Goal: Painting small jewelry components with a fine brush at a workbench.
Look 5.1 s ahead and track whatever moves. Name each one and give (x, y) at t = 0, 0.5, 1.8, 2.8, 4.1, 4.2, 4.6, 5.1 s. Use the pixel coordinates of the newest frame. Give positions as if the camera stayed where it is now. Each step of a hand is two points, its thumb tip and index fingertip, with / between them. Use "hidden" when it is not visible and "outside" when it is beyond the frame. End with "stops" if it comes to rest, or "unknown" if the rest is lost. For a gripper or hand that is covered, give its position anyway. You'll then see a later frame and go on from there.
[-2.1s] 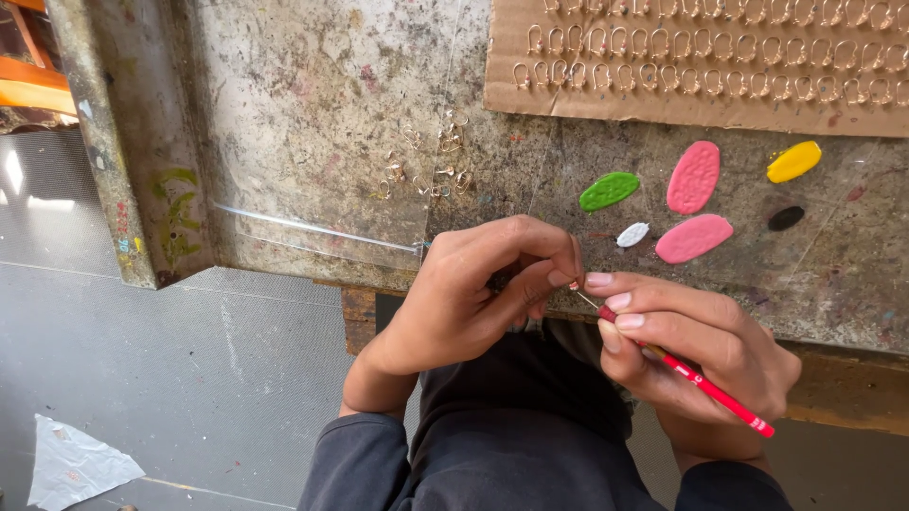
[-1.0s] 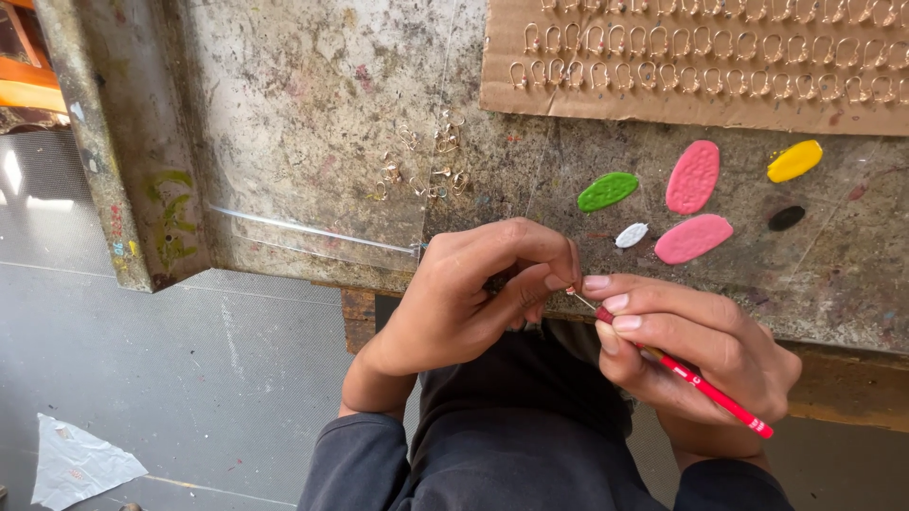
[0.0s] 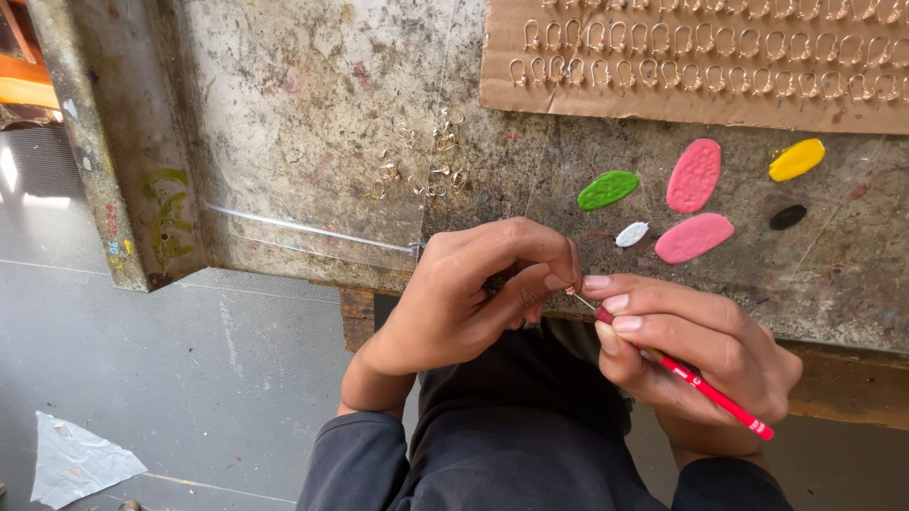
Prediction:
red fine-tipped brush: (673, 365) (674, 367) (676, 380) outside outside outside outside outside
left hand: (548, 266)/(565, 275) (548, 268)/(565, 277) (549, 269)/(565, 280) (568, 281)/(562, 288) (570, 271)/(572, 276) stops
right hand: (604, 325)/(627, 331) (604, 326)/(627, 330) (606, 342)/(634, 337) outside (868, 173)/(887, 176) (868, 173)/(891, 177) (880, 171)/(898, 184) (888, 181)/outside

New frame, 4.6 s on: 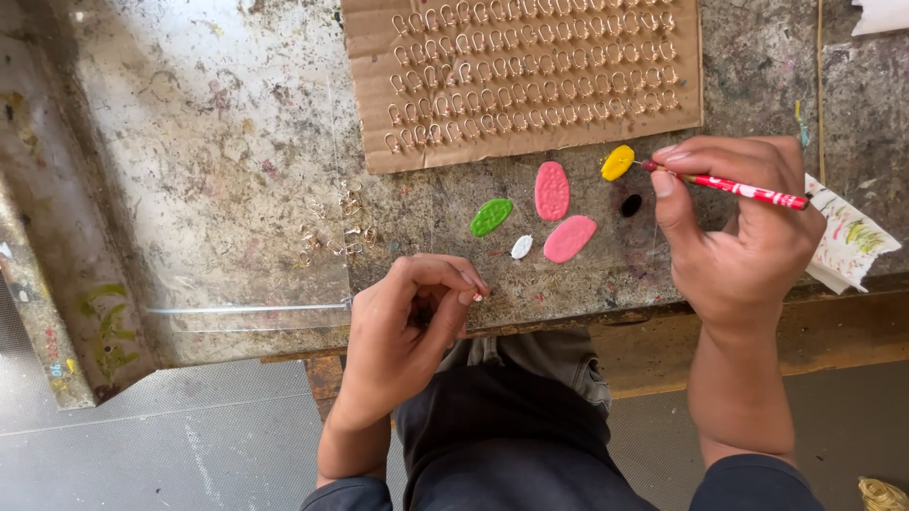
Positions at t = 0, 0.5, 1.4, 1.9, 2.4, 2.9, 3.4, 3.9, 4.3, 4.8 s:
red fine-tipped brush: (719, 183) (727, 193) (568, 349) (562, 344) stops
right hand: (659, 162)/(674, 168) (664, 168)/(684, 173) (516, 326)/(536, 327) stops

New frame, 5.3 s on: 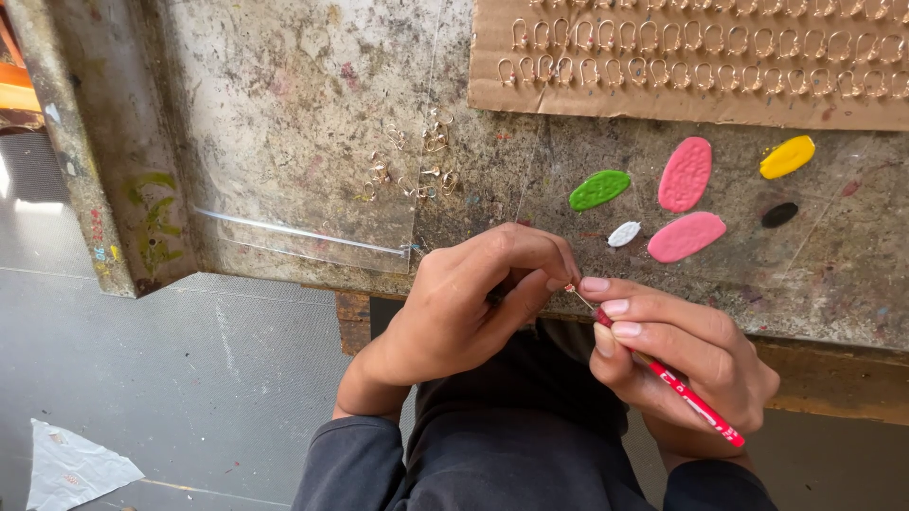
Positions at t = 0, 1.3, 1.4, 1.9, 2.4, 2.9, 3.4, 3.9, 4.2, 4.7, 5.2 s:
red fine-tipped brush: (658, 369) (654, 370) (655, 370) (656, 370) (655, 370) (654, 371) (656, 371) (651, 376) (656, 390) (673, 395) (725, 407)
small gold earring: (570, 287) (568, 287) (569, 287) (570, 287) (570, 287) (569, 287) (570, 289) (570, 290) (567, 295) (566, 313) (570, 312)
left hand: (547, 274)/(561, 271) (547, 276)/(561, 271) (547, 276)/(561, 271) (548, 274)/(561, 272) (549, 275)/(562, 272) (549, 274)/(563, 271) (549, 275)/(563, 271) (548, 275)/(562, 272) (547, 280)/(560, 278) (550, 297)/(564, 296) (553, 293)/(568, 297)
right hand: (604, 330)/(625, 331) (600, 328)/(621, 334) (600, 329)/(621, 332) (600, 329)/(622, 332) (601, 330)/(623, 335) (598, 332)/(619, 333) (603, 330)/(624, 333) (594, 336)/(619, 337) (600, 354)/(631, 349) (624, 360)/(654, 355) (670, 361)/(705, 361)

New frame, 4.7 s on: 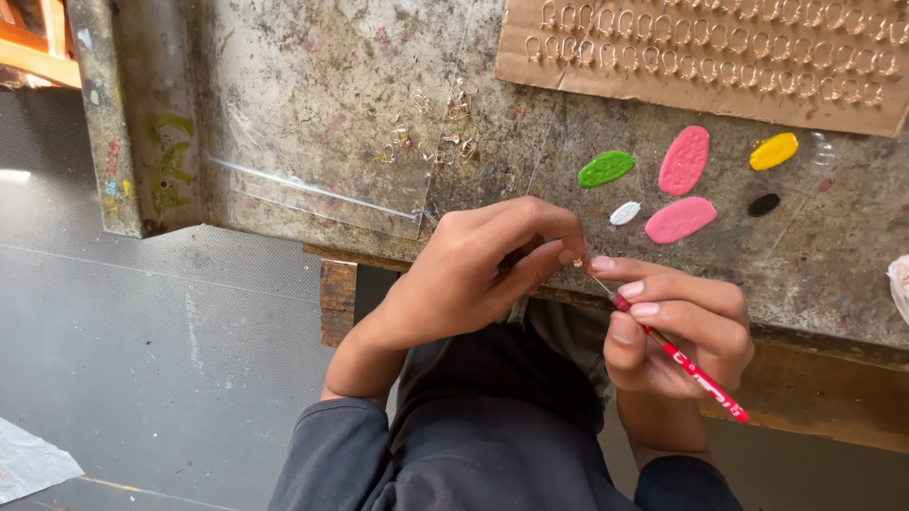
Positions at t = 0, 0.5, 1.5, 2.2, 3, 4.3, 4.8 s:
red fine-tipped brush: (669, 348) (718, 354) (898, 197) outside (698, 310) (691, 306) (698, 309)
right hand: (625, 314)/(652, 313) (670, 311)/(700, 315) (829, 150)/(847, 159) (840, 152)/(860, 161) (625, 266)/(641, 280) (621, 270)/(640, 277) (630, 275)/(646, 284)

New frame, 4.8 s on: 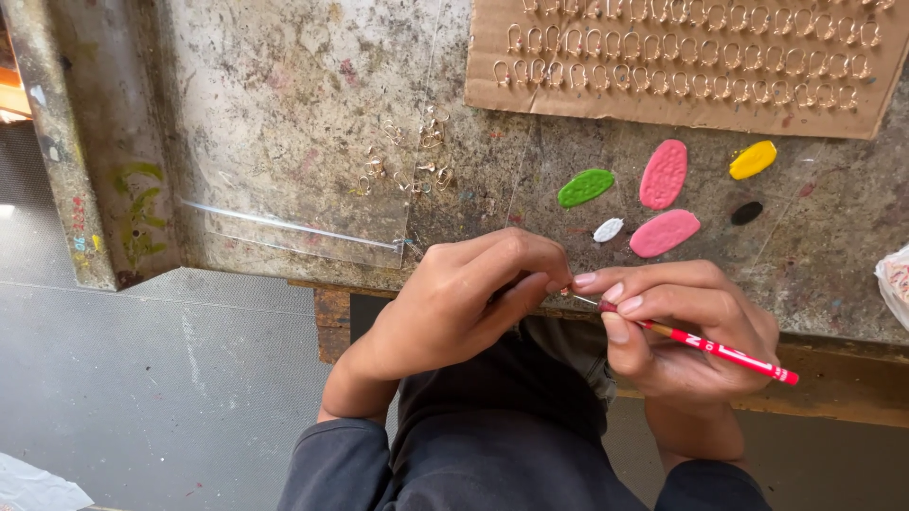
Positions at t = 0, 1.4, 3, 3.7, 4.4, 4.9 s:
red fine-tipped brush: (683, 336) (871, 370) (813, 358) (810, 355) (804, 355) (802, 357)
small gold earring: (564, 291) (570, 304) (574, 352) outside outside outside
left hand: (544, 277)/(559, 279) (560, 286)/(565, 296) (561, 332)/(576, 339) outside outside outside
right hand: (614, 303)/(631, 311) (903, 333)/(873, 358) (825, 317)/(827, 331) (815, 318)/(815, 330) (806, 322)/(805, 331) (808, 323)/(805, 330)

